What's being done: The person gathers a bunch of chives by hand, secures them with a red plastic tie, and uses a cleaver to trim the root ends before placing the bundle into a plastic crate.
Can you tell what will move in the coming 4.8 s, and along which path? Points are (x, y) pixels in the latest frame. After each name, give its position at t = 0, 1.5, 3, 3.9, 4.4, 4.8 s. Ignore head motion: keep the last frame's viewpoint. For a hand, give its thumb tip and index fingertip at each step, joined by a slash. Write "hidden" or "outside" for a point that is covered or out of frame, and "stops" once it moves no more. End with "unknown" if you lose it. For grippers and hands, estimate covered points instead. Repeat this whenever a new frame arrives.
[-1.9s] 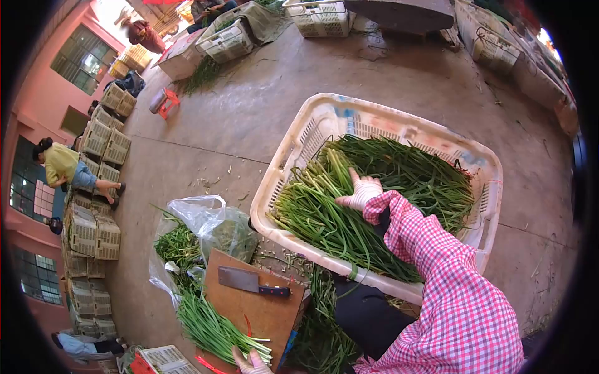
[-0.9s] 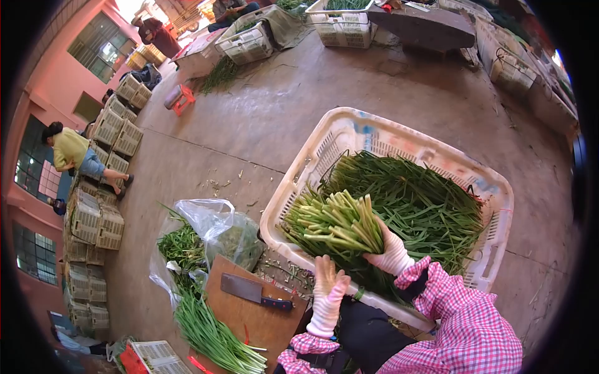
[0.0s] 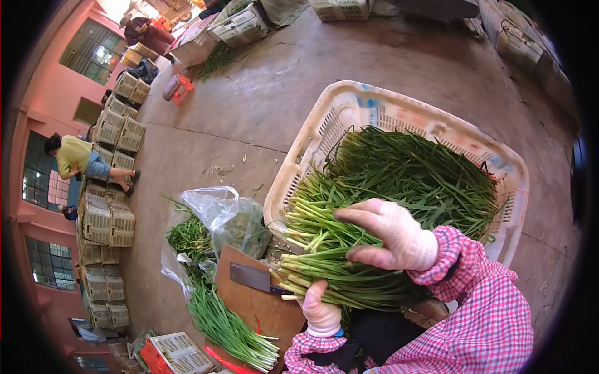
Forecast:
bunch of long green chives with pale stems: (351, 280) outside outside (239, 370) (217, 345) (225, 349)
left hand: (323, 282)/(307, 254) outside outside outside (233, 359)/(221, 342) (246, 357)/(223, 343)
right hand: (354, 256)/(344, 213) (366, 264)/(366, 258) outside outside (222, 372)/(195, 342) outside/(197, 355)

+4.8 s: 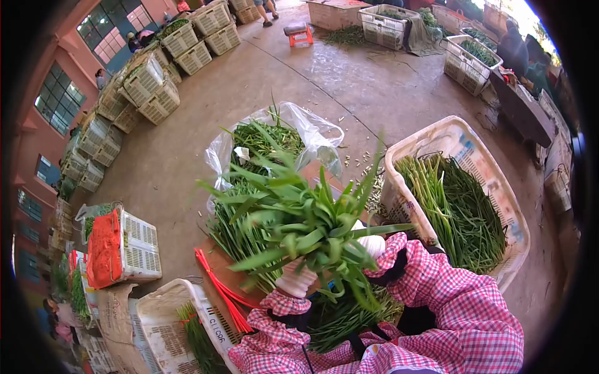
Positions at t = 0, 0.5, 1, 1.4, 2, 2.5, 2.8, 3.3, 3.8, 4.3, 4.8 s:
bunch of long green chives with pale stems: (314, 238) (344, 277) outside outside outside outside outside outside outside outside outside
left hand: (333, 255)/(323, 227) (324, 336)/(299, 305) outside/(247, 359) outside outside outside outside outside outside outside outside
right hand: (329, 250)/(315, 219) (349, 303)/(319, 268) outside (339, 363)/(329, 353) outside (371, 357)/(365, 349) outside/(310, 363) (369, 350)/(366, 343) outside (356, 365)/(340, 349) outside

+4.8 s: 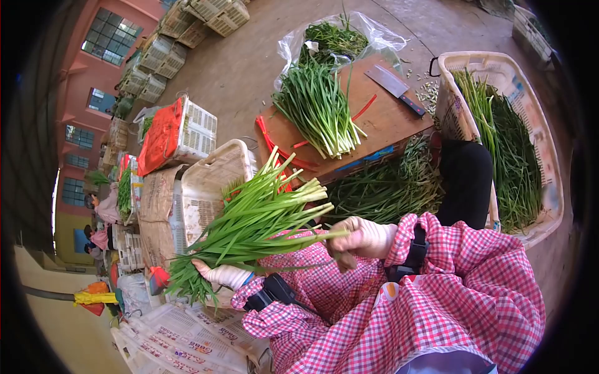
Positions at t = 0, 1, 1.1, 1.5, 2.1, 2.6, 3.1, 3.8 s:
bunch of long green chives with pale stems: (248, 229) (252, 218) (246, 227) (237, 232) (259, 224) (267, 227) (249, 221) (256, 229)
left hand: (193, 257)/(196, 242) (196, 255)/(201, 245) (191, 259)/(197, 246) (185, 260)/(188, 245) (195, 248)/(201, 234) (203, 239)/(212, 222) (194, 243)/(197, 222) (192, 245)/(199, 225)
right hand: (334, 243)/(332, 254) (313, 260)/(318, 262) (341, 260)/(347, 263) (427, 227)/(425, 216) (331, 217)/(320, 211) (348, 240)/(337, 232) (418, 236)/(416, 228) (332, 231)/(314, 226)

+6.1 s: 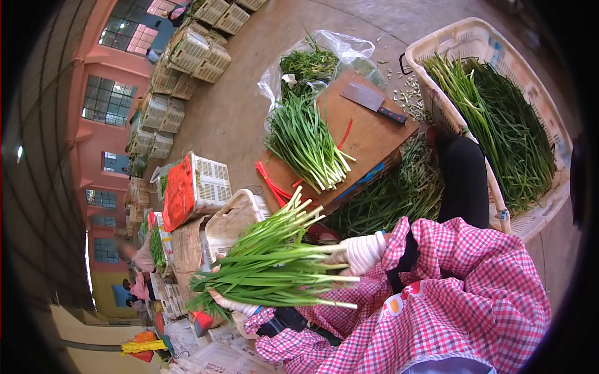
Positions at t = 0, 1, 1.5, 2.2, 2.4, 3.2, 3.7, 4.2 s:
bunch of long green chives with pale stems: (267, 266) (260, 278) (265, 281) (271, 290) (277, 289) (269, 293) (272, 296) (275, 297)
left hand: (208, 286)/(212, 270) (201, 294)/(202, 283) (212, 299)/(212, 291) (219, 307)/(218, 298) (223, 309)/(222, 299) (209, 297)/(202, 298) (211, 299)/(202, 300) (211, 300)/(204, 305)
right hand: (333, 279)/(322, 271) (318, 260)/(318, 263) (385, 247)/(374, 233) (336, 240)/(335, 241) (329, 231)/(323, 228) (376, 240)/(358, 221) (341, 264)/(336, 258) (330, 248)/(311, 216)

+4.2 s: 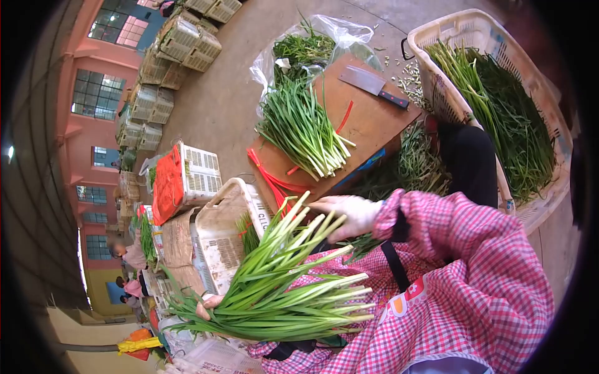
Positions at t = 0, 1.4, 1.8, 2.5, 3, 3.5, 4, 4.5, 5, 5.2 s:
bunch of long green chives with pale stems: (273, 295) (274, 299) (272, 296) (276, 300) (282, 306) (293, 321) (291, 320) (278, 322) (271, 313) (274, 313)
left hand: (204, 300)/(197, 305) (205, 312)/(208, 314) (208, 313)/(210, 315) (209, 321)/(205, 313) (202, 324)/(210, 332) (206, 340)/(212, 347) (203, 348)/(210, 354) (196, 347)/(201, 353) (196, 330)/(200, 335) (200, 326)/(205, 331)
right hand: (333, 239)/(311, 205) (348, 259)/(338, 243) (373, 251)/(368, 253) (330, 256)/(313, 249) (414, 248)/(413, 243) (360, 236)/(347, 226) (344, 228)/(328, 197) (377, 219)/(377, 214) (356, 261)/(342, 251) (338, 267)/(321, 253)

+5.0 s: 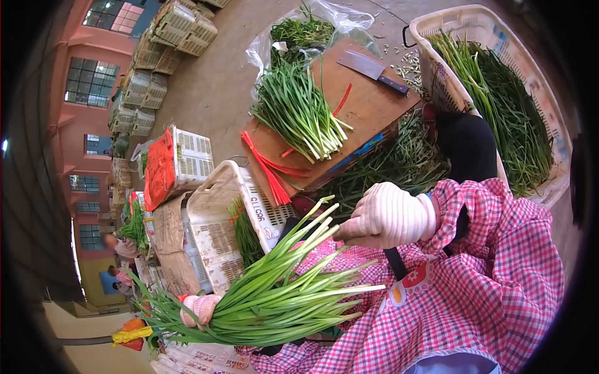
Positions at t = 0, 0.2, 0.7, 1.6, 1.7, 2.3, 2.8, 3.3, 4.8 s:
bunch of long green chives with pale stems: (264, 301) (267, 301) (269, 296) (276, 290) (277, 290) (255, 300) (255, 324) (243, 305) (282, 333)
left hand: (186, 320)/(191, 324) (190, 315)/(196, 321) (212, 299)/(202, 289) (215, 295)/(213, 293) (209, 299)/(202, 295) (199, 308)/(191, 310) (192, 336)/(199, 340) (176, 327)/(182, 325) (191, 369)/(199, 373)
right hand: (356, 246)/(341, 234) (336, 252)/(318, 237) (344, 254)/(341, 251) (426, 202)/(416, 207) (435, 193)/(425, 196) (371, 259)/(355, 239) (315, 309)/(312, 302) (362, 259)/(359, 258) (330, 237)/(298, 233)

